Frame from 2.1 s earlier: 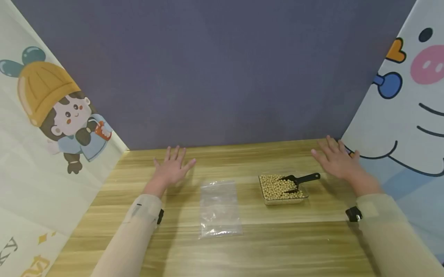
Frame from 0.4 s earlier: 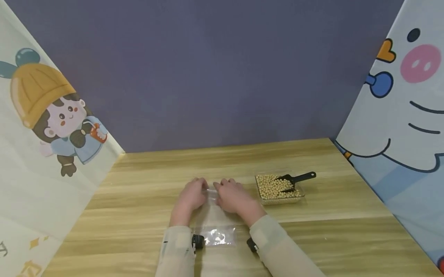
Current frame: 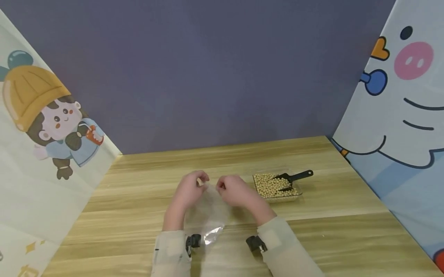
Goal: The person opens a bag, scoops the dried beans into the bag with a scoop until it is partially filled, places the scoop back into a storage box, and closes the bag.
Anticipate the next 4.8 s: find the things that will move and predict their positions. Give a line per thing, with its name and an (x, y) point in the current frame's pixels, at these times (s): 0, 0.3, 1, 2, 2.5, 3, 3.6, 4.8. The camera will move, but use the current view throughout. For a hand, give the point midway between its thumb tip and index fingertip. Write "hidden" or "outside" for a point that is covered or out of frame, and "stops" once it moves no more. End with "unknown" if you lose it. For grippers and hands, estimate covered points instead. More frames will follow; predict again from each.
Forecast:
clear plastic zip bag: (211, 213) (214, 195) (230, 184) (230, 180) (229, 184) (230, 184) (230, 178) (233, 187)
left hand: (209, 185) (213, 172) (234, 180) (231, 179) (234, 184) (230, 173) (225, 180) (237, 177)
right hand: (219, 192) (227, 179) (231, 189) (232, 181) (231, 188) (230, 174) (239, 174) (249, 182)

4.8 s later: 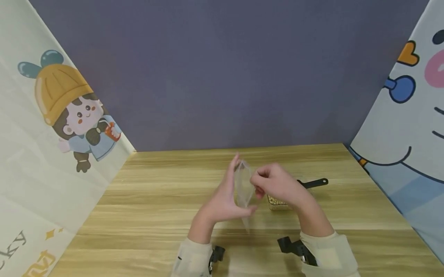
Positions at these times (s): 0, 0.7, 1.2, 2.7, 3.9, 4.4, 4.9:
right hand: (260, 186) (258, 183) (255, 187) (287, 170) (318, 187) (321, 183) (321, 181)

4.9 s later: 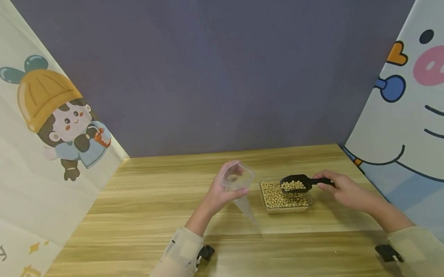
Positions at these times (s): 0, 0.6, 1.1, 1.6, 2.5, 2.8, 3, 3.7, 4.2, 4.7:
clear plastic zip bag: (240, 192) (248, 190) (251, 190) (246, 192) (238, 192) (238, 192) (239, 193) stops
black plastic scoop: (305, 182) (287, 156) (270, 153) (276, 150) (305, 183) (300, 187) (297, 189) (300, 191) (301, 181) (297, 160)
left hand: (246, 178) (253, 176) (257, 175) (251, 171) (242, 168) (241, 167) (242, 168) (246, 171) stops
right hand: (318, 182) (302, 155) (285, 147) (292, 146) (318, 181) (313, 185) (308, 189) (311, 190) (313, 180) (312, 159)

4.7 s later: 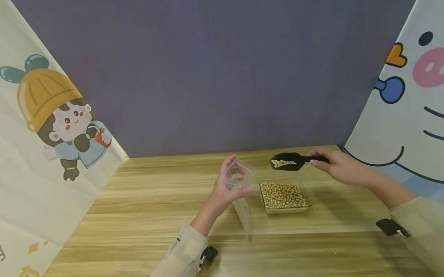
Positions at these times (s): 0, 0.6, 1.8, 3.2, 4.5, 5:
clear plastic zip bag: (240, 195) (245, 195) (257, 198) (247, 197) (246, 195) (244, 193)
black plastic scoop: (296, 161) (272, 155) (256, 179) (250, 174) (306, 185) (299, 190)
left hand: (246, 171) (254, 174) (257, 175) (255, 178) (255, 180) (250, 176)
right hand: (311, 159) (286, 153) (261, 178) (259, 169) (318, 183) (310, 189)

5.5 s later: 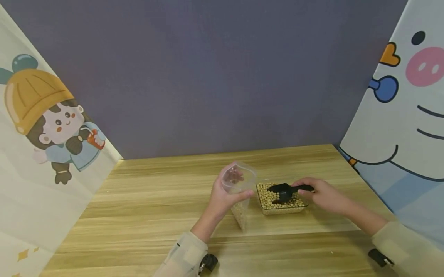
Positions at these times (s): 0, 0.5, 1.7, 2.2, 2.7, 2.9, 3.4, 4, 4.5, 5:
black plastic scoop: (288, 192) (284, 194) (291, 163) (280, 149) (269, 152) (268, 155) (264, 160) (264, 157) (287, 153) (299, 173)
right hand: (297, 191) (294, 195) (305, 163) (295, 147) (284, 150) (282, 152) (280, 155) (282, 152) (303, 151) (316, 173)

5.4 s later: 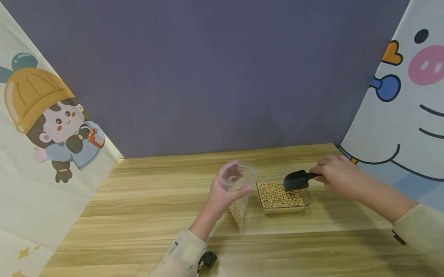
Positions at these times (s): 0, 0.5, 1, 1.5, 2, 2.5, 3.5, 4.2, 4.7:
black plastic scoop: (301, 178) (297, 182) (289, 185) (284, 187) (282, 188) (283, 187) (289, 188) (293, 188) (294, 188)
right hand: (317, 179) (311, 182) (299, 185) (294, 188) (291, 189) (292, 189) (300, 189) (305, 189) (306, 189)

